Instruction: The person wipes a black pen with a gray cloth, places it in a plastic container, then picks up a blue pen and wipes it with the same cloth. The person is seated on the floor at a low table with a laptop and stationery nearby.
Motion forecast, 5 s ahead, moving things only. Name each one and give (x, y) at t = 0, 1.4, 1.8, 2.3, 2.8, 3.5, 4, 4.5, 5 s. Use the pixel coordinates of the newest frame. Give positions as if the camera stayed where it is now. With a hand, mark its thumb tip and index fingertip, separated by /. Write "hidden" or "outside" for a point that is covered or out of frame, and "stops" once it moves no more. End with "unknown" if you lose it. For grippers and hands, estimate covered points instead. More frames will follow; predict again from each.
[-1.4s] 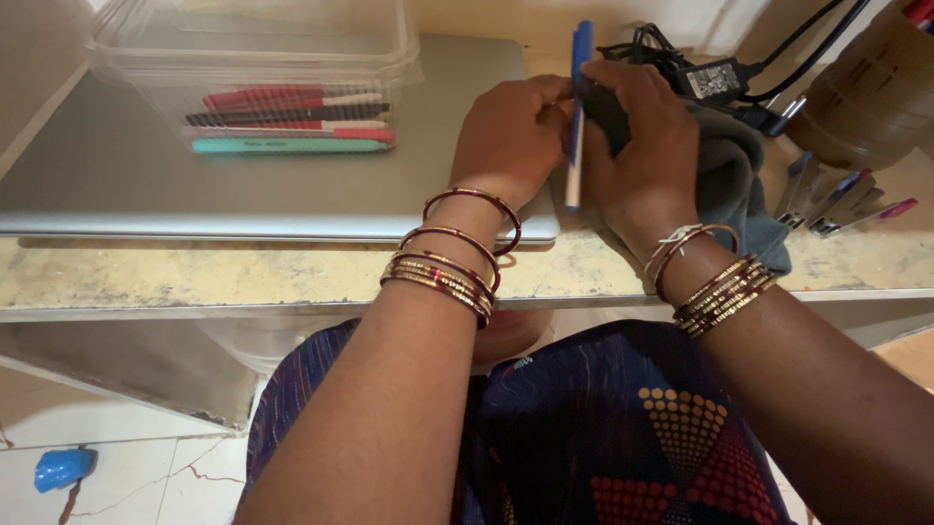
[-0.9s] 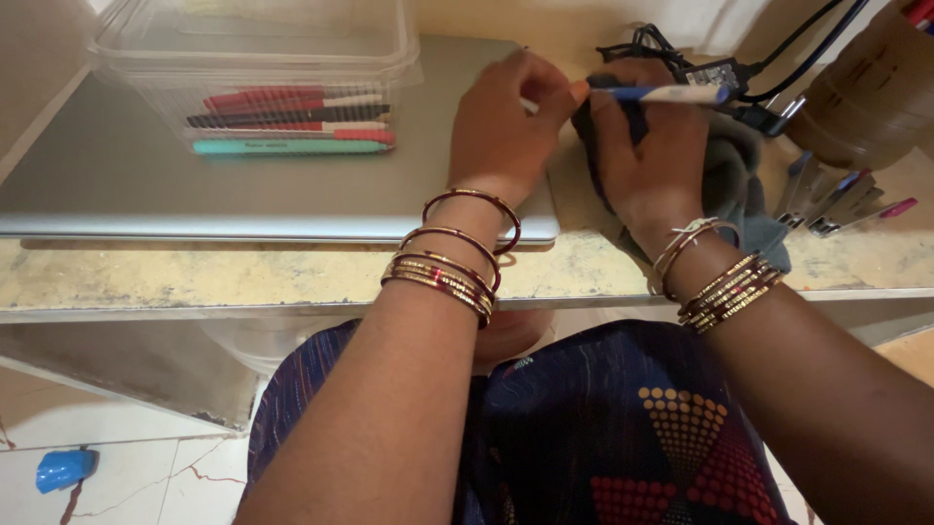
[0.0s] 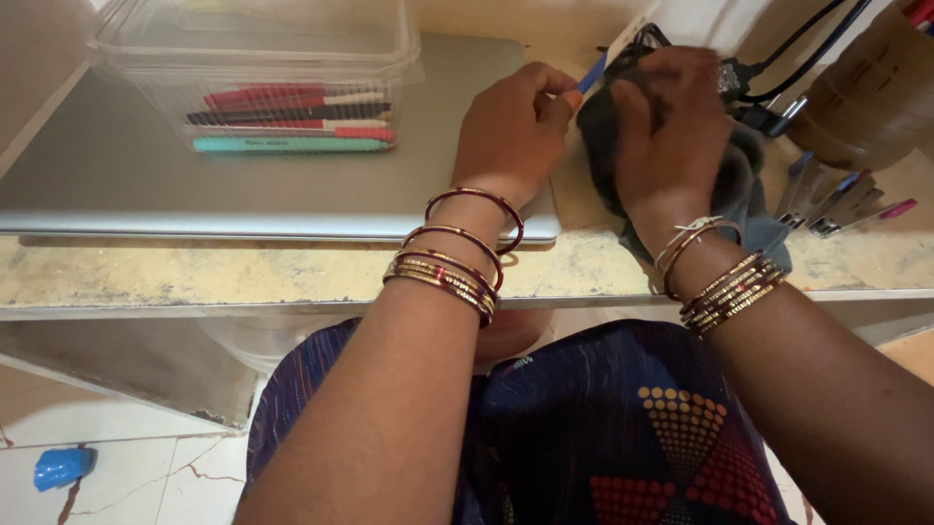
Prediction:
blue and white pen: (598, 67) hidden (596, 107) (602, 92) (583, 98) (571, 80) (541, 47) (564, 49) (588, 82)
left hand: (577, 97)/(571, 92) (578, 101)/(569, 108) (580, 104)/(573, 111) (610, 45)/(582, 111) (617, 97)/(592, 101) (608, 71)/(580, 114) (564, 51)/(575, 75) (561, 66)/(575, 91) (585, 96)/(585, 86)
right hand: (626, 86)/(653, 64) (607, 120)/(604, 81) (624, 119)/(624, 79) (626, 106)/(630, 70) (607, 106)/(609, 82) (618, 114)/(626, 78) (605, 117)/(606, 89) (633, 110)/(639, 63) (628, 108)/(638, 62)

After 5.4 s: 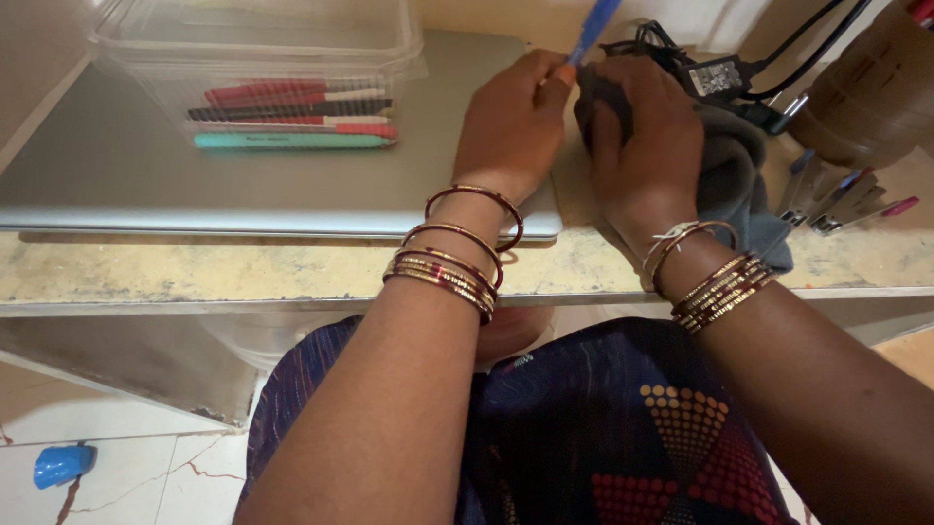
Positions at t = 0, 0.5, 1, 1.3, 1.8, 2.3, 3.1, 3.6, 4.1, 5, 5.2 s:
blue and white pen: (575, 57) (575, 55) (568, 47) (559, 57) (528, 66) (506, 26) (533, 85) (440, 102) (361, 43) (279, 21) (308, 123)
gray cloth: (724, 168) (726, 164) (733, 165) (734, 166) (739, 165) (743, 162) stops
clear plastic container lid: (254, 23) (254, 23) (254, 23) (254, 23) (254, 23) (254, 23) (254, 23) (254, 23) (254, 23) outside outside
left hand: (568, 70)/(564, 67) (576, 66)/(567, 58) (562, 65)/(562, 58) (550, 74)/(551, 72) (518, 81)/(514, 69) (494, 46)/(494, 22) (515, 99)/(516, 91) (438, 117)/(429, 101) (360, 67)/(350, 30) (257, 6)/(275, 19) (296, 34)/(305, 53)
right hand: (604, 108)/(603, 74) (608, 106)/(606, 74) (610, 107)/(604, 78) (612, 110)/(611, 73) (617, 108)/(612, 74) (622, 111)/(621, 74) stops

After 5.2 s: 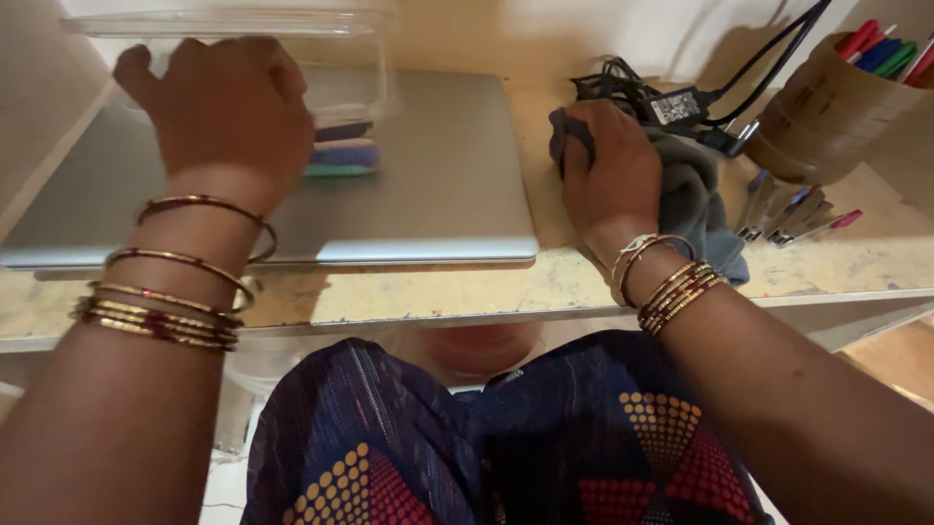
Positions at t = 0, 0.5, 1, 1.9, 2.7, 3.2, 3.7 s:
gray cloth: (684, 184) (682, 184) (683, 187) (676, 190) (596, 164) (679, 184) (696, 189)
clear plastic container lid: (236, 22) (257, 16) (269, 67) stops
left hand: (285, 89)/(293, 105) (391, 60)/(371, 71) (523, 221)/(548, 162) (549, 187)/(543, 171) (546, 170)/(542, 179) stops
right hand: (576, 142)/(572, 116) (574, 141)/(571, 112) (582, 135)/(581, 112) (582, 139)/(585, 113) (632, 123)/(655, 85) (849, 18)/(854, 12) (887, 18)/(887, 9)

